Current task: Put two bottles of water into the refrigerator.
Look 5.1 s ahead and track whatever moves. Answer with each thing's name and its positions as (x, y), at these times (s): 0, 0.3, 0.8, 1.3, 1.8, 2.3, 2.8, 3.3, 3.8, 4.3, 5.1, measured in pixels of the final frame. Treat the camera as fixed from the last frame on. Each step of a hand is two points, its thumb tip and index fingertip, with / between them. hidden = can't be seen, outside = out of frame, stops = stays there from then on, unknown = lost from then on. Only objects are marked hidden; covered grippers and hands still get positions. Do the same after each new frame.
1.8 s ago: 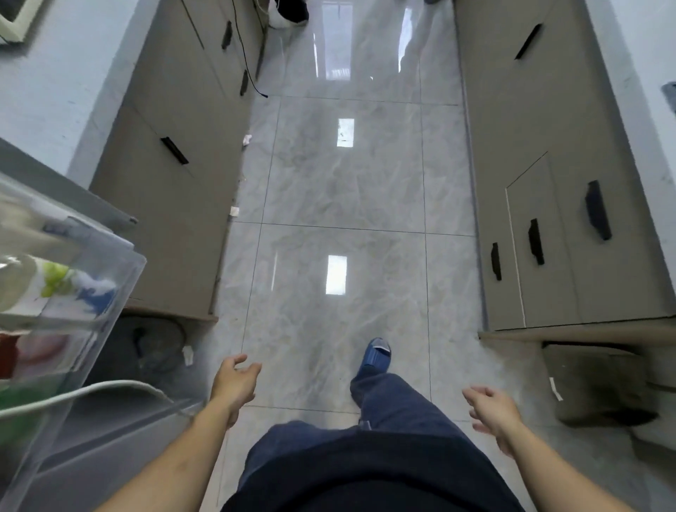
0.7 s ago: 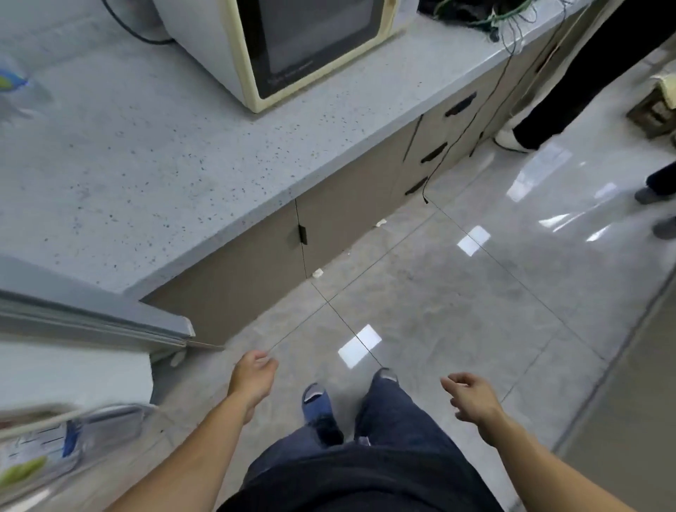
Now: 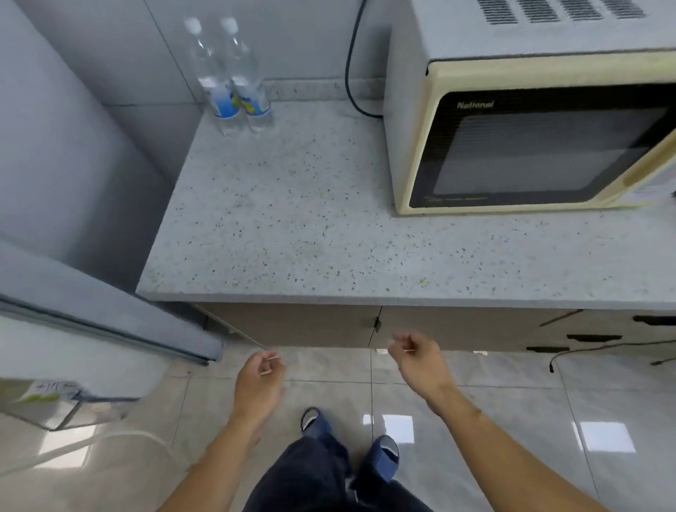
clear water bottle with blue label: (214, 84) (214, 84) (214, 84) (214, 84) (209, 80) (207, 106) (235, 179) (252, 259) (261, 417) outside outside
clear water bottle with blue label: (247, 82) (247, 82) (247, 82) (247, 82) (245, 87) (280, 109) (320, 157) (338, 213) (318, 319) (198, 481) outside
left hand: (279, 358)/(279, 350) (266, 261)/(264, 253) (217, 178)/(208, 172) (208, 92)/(187, 102) (230, 78)/(209, 69) (228, 101)/(198, 98) (254, 166)/(225, 172) (253, 244)/(245, 243) (219, 418)/(264, 386) outside outside
right hand: (391, 343)/(392, 341) (333, 250)/(334, 245) (275, 145)/(281, 140) (237, 84)/(258, 67) (227, 84)/(239, 58) (253, 98)/(276, 85) (287, 154)/(312, 139) (316, 210)/(326, 193) (299, 302)/(291, 314) outside/(143, 505) outside

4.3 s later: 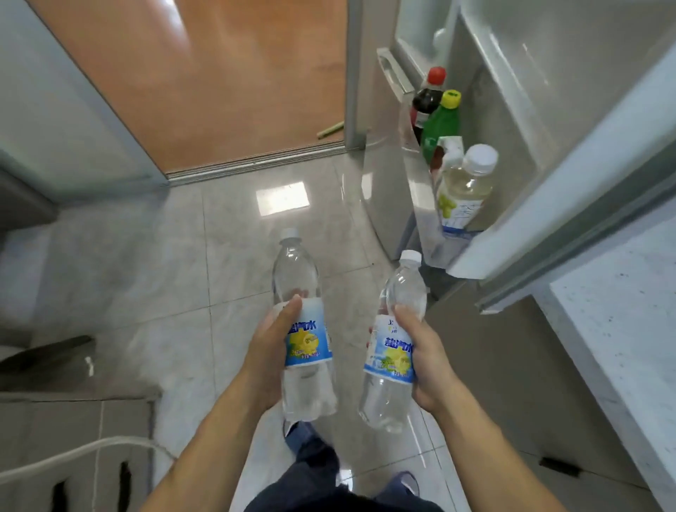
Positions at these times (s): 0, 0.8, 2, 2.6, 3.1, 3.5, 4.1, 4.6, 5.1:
clear water bottle with blue label: (302, 329) (224, 190) (302, 30) outside outside outside outside outside outside
clear water bottle with blue label: (394, 343) (288, 192) (338, 47) (417, 5) outside outside outside outside outside
left hand: (305, 301)/(313, 302) (223, 164)/(227, 175) outside/(310, 13) outside outside outside outside outside outside
right hand: (393, 312)/(380, 312) (278, 163)/(273, 188) (326, 17)/(340, 33) outside outside outside outside outside outside

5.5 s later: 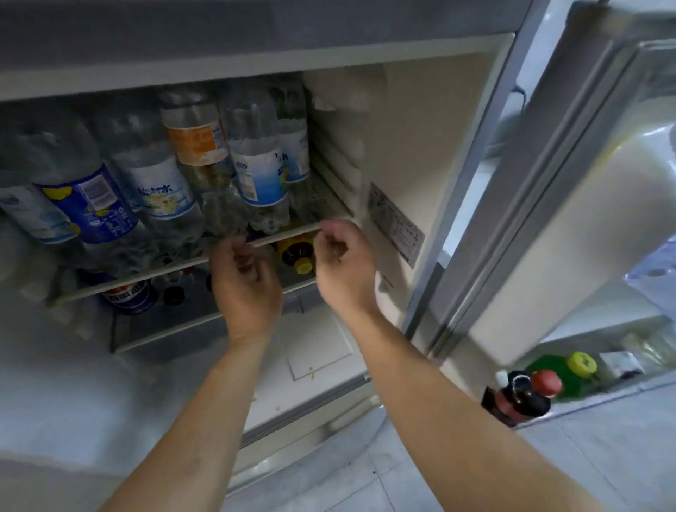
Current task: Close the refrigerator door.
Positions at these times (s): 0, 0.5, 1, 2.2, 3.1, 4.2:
silver upper refrigerator door: (591, 253) (591, 253) (591, 253) (591, 253) outside (335, 404)
left hand: (256, 256)/(249, 244) (379, 336)/(370, 321) (627, 494)/(643, 485) outside outside unknown
right hand: (321, 239)/(318, 227) (457, 379)/(453, 373) outside outside outside unknown

